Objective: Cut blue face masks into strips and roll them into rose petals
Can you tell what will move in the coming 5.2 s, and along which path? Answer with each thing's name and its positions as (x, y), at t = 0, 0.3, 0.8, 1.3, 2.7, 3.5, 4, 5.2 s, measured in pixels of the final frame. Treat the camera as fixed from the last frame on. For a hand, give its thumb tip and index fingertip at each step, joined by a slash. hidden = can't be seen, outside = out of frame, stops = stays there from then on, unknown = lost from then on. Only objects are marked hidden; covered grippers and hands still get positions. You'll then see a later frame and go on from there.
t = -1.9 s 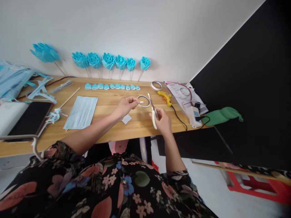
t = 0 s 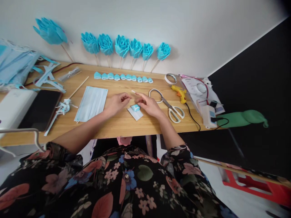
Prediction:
folded blue petal: (135, 108) (135, 108) (136, 105) (133, 89) (127, 87) (128, 86) (127, 88) (131, 91)
small piece of white tape: (133, 91) (133, 94) (134, 92) (132, 62) hidden hidden hidden hidden
left hand: (130, 99)/(131, 99) (130, 101)/(132, 101) (131, 99)/(132, 102) (134, 91)/(131, 94) (128, 90)/(126, 94) (130, 90)/(128, 95) (131, 92)/(127, 96) (132, 94)/(126, 99)
right hand: (139, 103)/(134, 94) (140, 102)/(134, 94) (140, 102)/(134, 94) (139, 85)/(133, 70) (132, 89)/(133, 91) (132, 89)/(133, 92) (132, 90)/(133, 91) (132, 86)/(129, 81)

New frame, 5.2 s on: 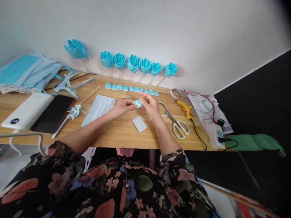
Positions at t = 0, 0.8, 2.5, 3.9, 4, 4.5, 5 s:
left hand: (138, 106)/(132, 110) (136, 102)/(133, 104) (99, 89)/(102, 85) (108, 88)/(108, 85) (108, 88)/(109, 86) (115, 91)/(116, 85) (116, 89)/(118, 86)

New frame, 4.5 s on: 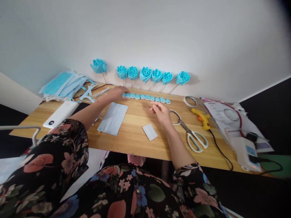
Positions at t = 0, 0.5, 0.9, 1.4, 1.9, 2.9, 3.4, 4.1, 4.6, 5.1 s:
left hand: (127, 98)/(129, 93) (128, 97)/(131, 94) (133, 97)/(133, 94) (138, 98)/(140, 95) (140, 98)/(142, 92) unknown
right hand: (153, 104)/(150, 103) (153, 104)/(150, 103) (152, 105)/(149, 103) (152, 105)/(149, 104) (151, 105)/(147, 104) (149, 126)/(148, 126) (152, 135)/(150, 135) (153, 134)/(152, 130) (162, 135)/(160, 130) (192, 137)/(192, 129)

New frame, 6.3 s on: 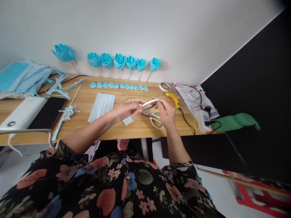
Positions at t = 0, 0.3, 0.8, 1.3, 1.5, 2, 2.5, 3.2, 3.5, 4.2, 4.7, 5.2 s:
white tape roll: (151, 105) (151, 105) (148, 107) (164, 103) (165, 106) stops
pale blue trimmed face mask: (101, 107) (101, 107) (101, 107) (101, 107) (101, 107) (101, 107) (104, 108) (117, 100) (116, 102) (108, 89) (115, 98) (118, 83)
left hand: (144, 107)/(147, 108) (146, 104)/(147, 108) (144, 99)/(144, 108) (123, 86)/(125, 86) (108, 82)/(109, 83) (96, 90)/(99, 88) (98, 88)/(101, 88) (107, 95)/(107, 89) (100, 85)/(108, 84) (106, 90)/(107, 88) (110, 96)/(115, 91) (99, 82)/(110, 82)
right hand: (157, 102)/(152, 99) (157, 103)/(152, 102) (155, 108)/(149, 111) (164, 109)/(162, 108) (163, 108)/(162, 105) (122, 101)/(121, 98) (111, 98)/(114, 97) (125, 86)/(125, 87) (121, 86)/(122, 82) (114, 92)/(117, 95) (118, 88)/(123, 93) (126, 83)/(129, 83)

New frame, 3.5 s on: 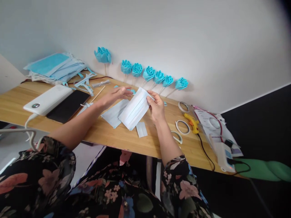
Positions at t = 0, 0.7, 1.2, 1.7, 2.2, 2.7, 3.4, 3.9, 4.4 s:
pale blue trimmed face mask: (135, 109) (131, 95) (135, 106) (144, 92) (138, 95) (137, 93) (136, 92) (139, 92) (139, 93)
left hand: (128, 89)/(132, 90) (131, 96)/(130, 94) (134, 103)/(138, 99) (129, 87)/(136, 89) (128, 89)/(130, 92) (124, 84)/(122, 90) (124, 82)/(121, 91) (127, 88)/(125, 92) (126, 87)/(125, 92)
right hand: (146, 95)/(147, 92) (137, 99)/(138, 102) (143, 96)/(145, 103) (151, 93)/(152, 94) (156, 91)/(157, 102) (155, 93)/(156, 105) (151, 95)/(152, 103) (156, 93)/(155, 104) (156, 93)/(156, 104)

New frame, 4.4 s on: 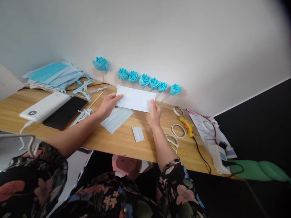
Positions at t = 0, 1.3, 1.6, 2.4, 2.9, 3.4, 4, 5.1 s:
pale blue trimmed face mask: (135, 99) (135, 101) (134, 100) (134, 104) (135, 104) (136, 103) (138, 96) (142, 117)
left hand: (124, 94)/(122, 99) (127, 99)/(126, 99) (127, 97)/(126, 97) (125, 95)/(126, 99) (120, 90)/(126, 96) (128, 102)/(127, 102) (125, 93)/(127, 96) (146, 120)/(144, 114)
right hand: (152, 100)/(152, 109) (151, 101)/(152, 110) (145, 102)/(144, 104) (150, 100)/(151, 109) (154, 99)/(155, 109) (156, 99)/(154, 109) (155, 96)/(154, 107) (167, 141)/(166, 134)

